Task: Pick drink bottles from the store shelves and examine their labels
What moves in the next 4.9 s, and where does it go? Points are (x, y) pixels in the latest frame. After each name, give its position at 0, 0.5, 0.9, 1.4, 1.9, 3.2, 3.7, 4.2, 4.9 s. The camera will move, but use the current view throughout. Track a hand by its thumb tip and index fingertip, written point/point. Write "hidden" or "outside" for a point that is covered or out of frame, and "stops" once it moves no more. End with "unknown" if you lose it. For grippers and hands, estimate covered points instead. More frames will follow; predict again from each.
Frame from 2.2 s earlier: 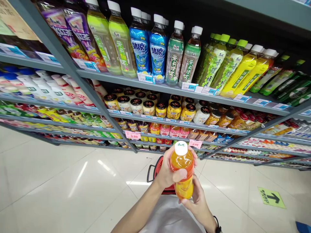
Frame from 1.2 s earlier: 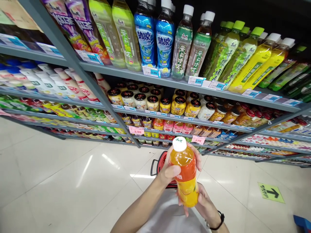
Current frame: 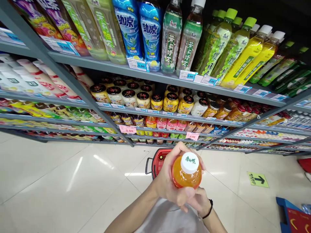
orange juice bottle with white cap: (187, 175) (180, 172) (179, 168) (183, 171) (188, 170) (191, 173) (190, 171) (188, 171) (187, 170)
left hand: (199, 202)/(190, 163) (182, 182)/(186, 152) (180, 172)/(186, 149) (199, 187)/(195, 160) (208, 185)/(201, 161) (212, 188)/(202, 164) (211, 184)/(202, 161) (208, 183)/(198, 160) (202, 180)/(198, 161)
right hand: (193, 188)/(179, 188) (193, 193)/(175, 189) (190, 193)/(180, 181) (190, 191)/(181, 191) (193, 192)/(185, 191) (196, 195)/(185, 194) (195, 194)/(183, 190) (193, 195)/(182, 191) (191, 193)/(181, 192)

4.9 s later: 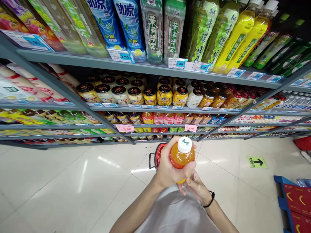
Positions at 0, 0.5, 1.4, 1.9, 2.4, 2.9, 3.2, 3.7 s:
orange juice bottle with white cap: (183, 159) (181, 157) (180, 155) (180, 154) (177, 155) (172, 155) (173, 157) (179, 153)
left hand: (196, 167)/(191, 149) (195, 164)/(190, 147) (193, 160)/(188, 145) (193, 159)/(188, 144) (189, 156)/(183, 140) (168, 146)/(171, 136) (168, 147)/(168, 136) (166, 140)/(173, 130)
right hand: (188, 180)/(180, 181) (189, 178)/(180, 177) (188, 176)/(180, 176) (188, 176)/(176, 170) (186, 178)/(175, 173) (182, 178)/(180, 167) (177, 176)/(190, 164) (190, 169)/(185, 164)

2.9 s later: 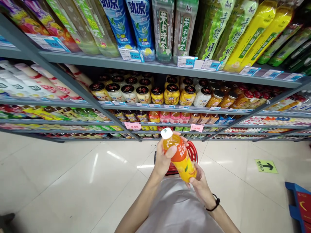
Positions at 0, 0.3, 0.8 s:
left hand: (177, 147)/(180, 136) (177, 148)/(176, 137) (174, 141)/(180, 130)
right hand: (189, 180)/(187, 167) (184, 177)/(197, 166) (197, 170)/(192, 165)

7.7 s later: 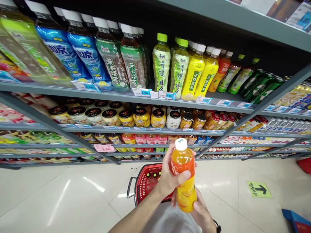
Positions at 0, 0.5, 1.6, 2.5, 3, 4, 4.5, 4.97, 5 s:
orange juice bottle with white cap: (184, 175) (186, 174) (181, 176) (178, 171) (182, 170) (178, 167) stops
left hand: (191, 174)/(183, 150) (201, 186)/(192, 157) (183, 175)/(182, 154) (163, 145)/(169, 142) (169, 147)/(173, 142) (171, 143)/(173, 145) (165, 141)/(169, 141) stops
right hand: (196, 202)/(179, 190) (182, 200)/(188, 178) (183, 211)/(179, 184) (183, 195)/(196, 180) (188, 194)/(201, 179) (194, 173)/(169, 180) (180, 190)/(188, 174) (189, 190)/(193, 184) (188, 190)/(193, 184)

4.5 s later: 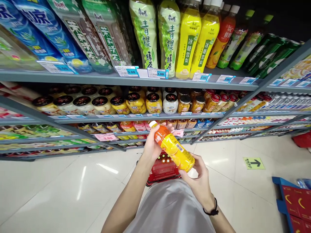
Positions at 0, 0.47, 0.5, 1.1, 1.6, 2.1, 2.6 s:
orange juice bottle with white cap: (173, 147) (173, 149) (173, 149) (163, 155) (149, 178) (136, 185) (141, 187)
left hand: (160, 125)/(165, 124) (160, 127)/(165, 125) (160, 127)/(164, 125) (143, 152)/(150, 127) (142, 188)/(139, 157) (122, 157)/(135, 146) (127, 158)/(139, 148)
right hand: (178, 170)/(186, 155) (187, 169)/(190, 164) (187, 169)/(191, 164) (187, 167)/(175, 167) (164, 178)/(146, 190) (145, 216)/(137, 203) (151, 210)/(132, 215)

